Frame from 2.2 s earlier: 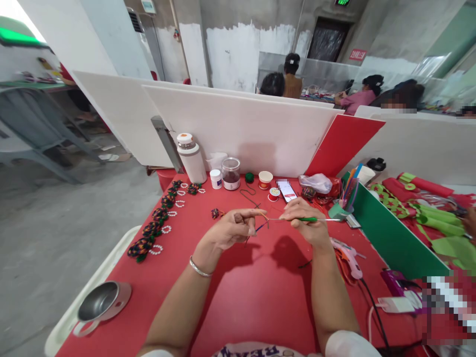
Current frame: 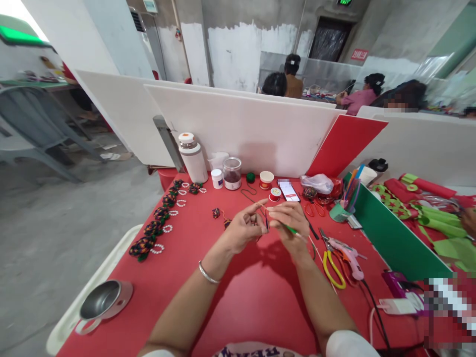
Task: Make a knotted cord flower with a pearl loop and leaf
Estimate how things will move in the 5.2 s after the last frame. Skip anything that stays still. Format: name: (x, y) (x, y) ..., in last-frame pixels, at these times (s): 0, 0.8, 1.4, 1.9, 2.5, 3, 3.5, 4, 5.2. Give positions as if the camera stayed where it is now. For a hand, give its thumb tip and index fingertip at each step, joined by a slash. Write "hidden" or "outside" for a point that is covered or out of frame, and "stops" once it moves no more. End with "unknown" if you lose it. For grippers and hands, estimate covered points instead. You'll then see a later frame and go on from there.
green-handled crochet hook: (290, 229) (289, 213) (286, 227) (285, 227) (281, 228) (278, 232) (291, 226) (281, 226) (282, 224)
orange and dark brown knotted cord piece: (265, 219) (265, 220) (261, 212) (259, 217) stops
left hand: (269, 230)/(267, 200) (270, 231)/(271, 207) (265, 220)/(262, 200) (261, 217)/(258, 198) (261, 215)/(257, 196) (259, 214)/(256, 196) (258, 219)/(258, 204) (262, 213)/(256, 196) (265, 218)/(261, 200)
right hand: (272, 221)/(269, 216) (288, 215)/(278, 214) (268, 228)/(264, 221) (269, 224)/(263, 220) (264, 226)/(260, 220) (263, 224)/(259, 220) (274, 226)/(270, 222) (264, 219)/(259, 217) (268, 221)/(262, 219)

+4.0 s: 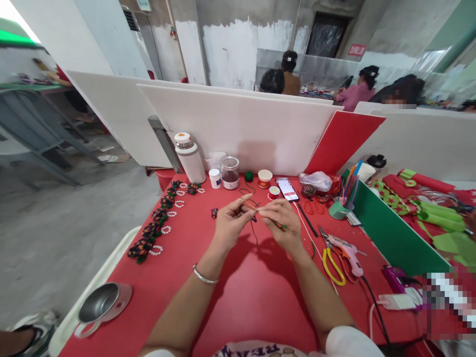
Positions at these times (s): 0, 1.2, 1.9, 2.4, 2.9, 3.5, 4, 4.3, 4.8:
green-handled crochet hook: (279, 225) (279, 222) (290, 220) (301, 218) (293, 210) (291, 210) (289, 211) stops
orange and dark brown knotted cord piece: (254, 214) (255, 217) (257, 220) (258, 224) (267, 218) (264, 217) (263, 215) (261, 213) (256, 211)
left hand: (259, 212)/(254, 195) (263, 217)/(259, 199) (261, 222)/(263, 206) (260, 227)/(264, 215) (270, 229)/(264, 200) (270, 232)/(265, 202) (262, 218)/(259, 197) (261, 215)/(256, 196) (258, 212)/(246, 188)
right hand: (262, 218)/(256, 216) (265, 220)/(259, 218) (272, 221)/(266, 215) (287, 221)/(280, 220) (281, 211)/(277, 207) (280, 210)/(275, 207) (278, 210)/(272, 209) stops

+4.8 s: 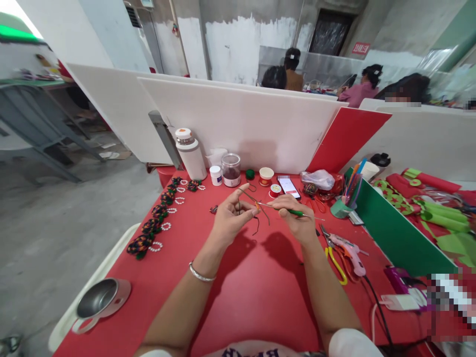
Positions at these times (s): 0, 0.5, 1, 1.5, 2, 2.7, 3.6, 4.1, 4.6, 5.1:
green-handled crochet hook: (293, 211) (272, 215) (313, 207) (280, 217) (288, 210) (279, 214) (281, 216) (276, 213) (261, 224) (271, 214)
orange and dark brown knotted cord piece: (258, 207) (255, 208) (257, 202) (265, 226) (270, 213) (264, 211) (262, 213) (252, 209) (256, 216) (255, 216)
left hand: (259, 209)/(248, 184) (256, 206)/(239, 179) (203, 186)/(205, 188) (267, 218)/(268, 205) (268, 216)/(270, 212) (269, 214)/(252, 184) (276, 228)/(254, 189) (258, 207)/(244, 182) (263, 214)/(253, 189) (262, 214)/(256, 194)
right hand: (279, 208)/(273, 207) (257, 217)/(253, 221) (294, 206)/(297, 216) (266, 220)/(270, 229) (273, 209)/(275, 218) (267, 213)/(260, 197) (263, 215)/(261, 217) (259, 216)/(250, 210) (246, 230)/(245, 232) (259, 217)/(254, 213)

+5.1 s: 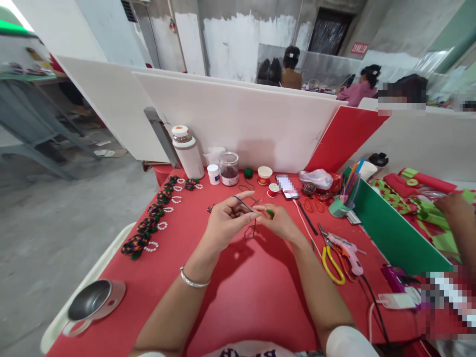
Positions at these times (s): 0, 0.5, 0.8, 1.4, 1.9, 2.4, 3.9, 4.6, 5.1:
green-handled crochet hook: (269, 213) (304, 216) (291, 216) (291, 214) (290, 215) (291, 215) (281, 228) (284, 223) (282, 222)
orange and dark brown knotted cord piece: (253, 215) (259, 216) (259, 217) (259, 217) (259, 217) (259, 217) (257, 211) (256, 210) (256, 206)
right hand: (257, 216)/(252, 212) (309, 207)/(286, 213) (288, 207)/(272, 212) (290, 205)/(274, 211) (288, 206)/(272, 212) (289, 206)/(272, 212) (266, 222)/(259, 215) (267, 218)/(260, 212) (266, 216)/(260, 209)

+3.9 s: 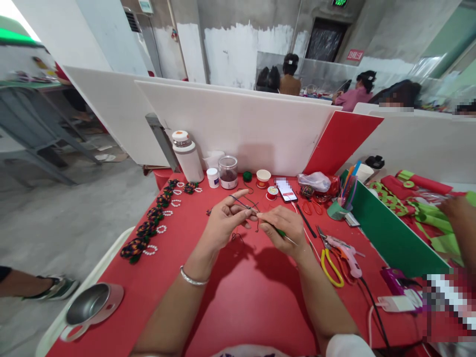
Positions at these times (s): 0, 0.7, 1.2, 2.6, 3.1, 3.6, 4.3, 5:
green-handled crochet hook: (277, 230) (280, 224) (278, 224) (291, 225) (291, 224) (274, 233) (291, 225) (277, 231)
orange and dark brown knotted cord piece: (254, 213) (253, 212) (253, 209) (249, 217) (250, 224) (253, 213) (249, 220) (253, 213)
left hand: (254, 211)/(248, 190) (257, 217)/(254, 195) (254, 209)/(252, 196) (253, 218)/(252, 197) (255, 225)/(258, 204) (255, 212)/(243, 185) (253, 224)/(257, 203) (258, 214)/(247, 186)
right hand: (263, 224)/(255, 217) (264, 220)/(257, 214) (263, 218)/(257, 212) (271, 227)/(266, 221) (277, 224)/(274, 223) (259, 224)/(254, 219) (275, 232)/(270, 224) (259, 222)/(254, 217)

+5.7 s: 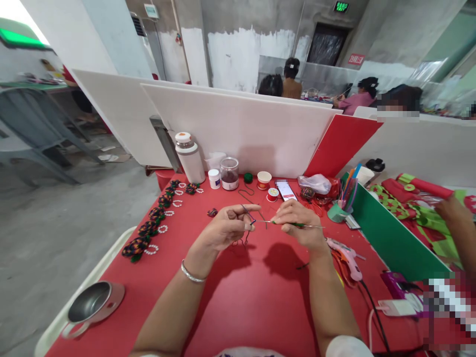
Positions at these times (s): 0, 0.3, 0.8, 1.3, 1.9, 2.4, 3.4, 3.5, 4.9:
green-handled crochet hook: (296, 224) (293, 222) (273, 231) (297, 224) (278, 226) (291, 225) (294, 221) (294, 221) (266, 219)
left hand: (252, 228)/(260, 208) (255, 229)/(262, 209) (256, 217)/(252, 193) (253, 230)/(262, 210) (260, 220)/(251, 191) (255, 229)/(260, 203) (252, 237)/(264, 213) (253, 235)/(263, 212) (261, 214)/(243, 185)
right hand: (280, 228)/(274, 224) (284, 224)/(277, 224) (260, 226)/(256, 219) (281, 229)/(275, 224) (263, 220)/(258, 217) (274, 230)/(267, 221) (288, 220)/(281, 222) (286, 220)/(280, 221) (258, 215)/(253, 206)

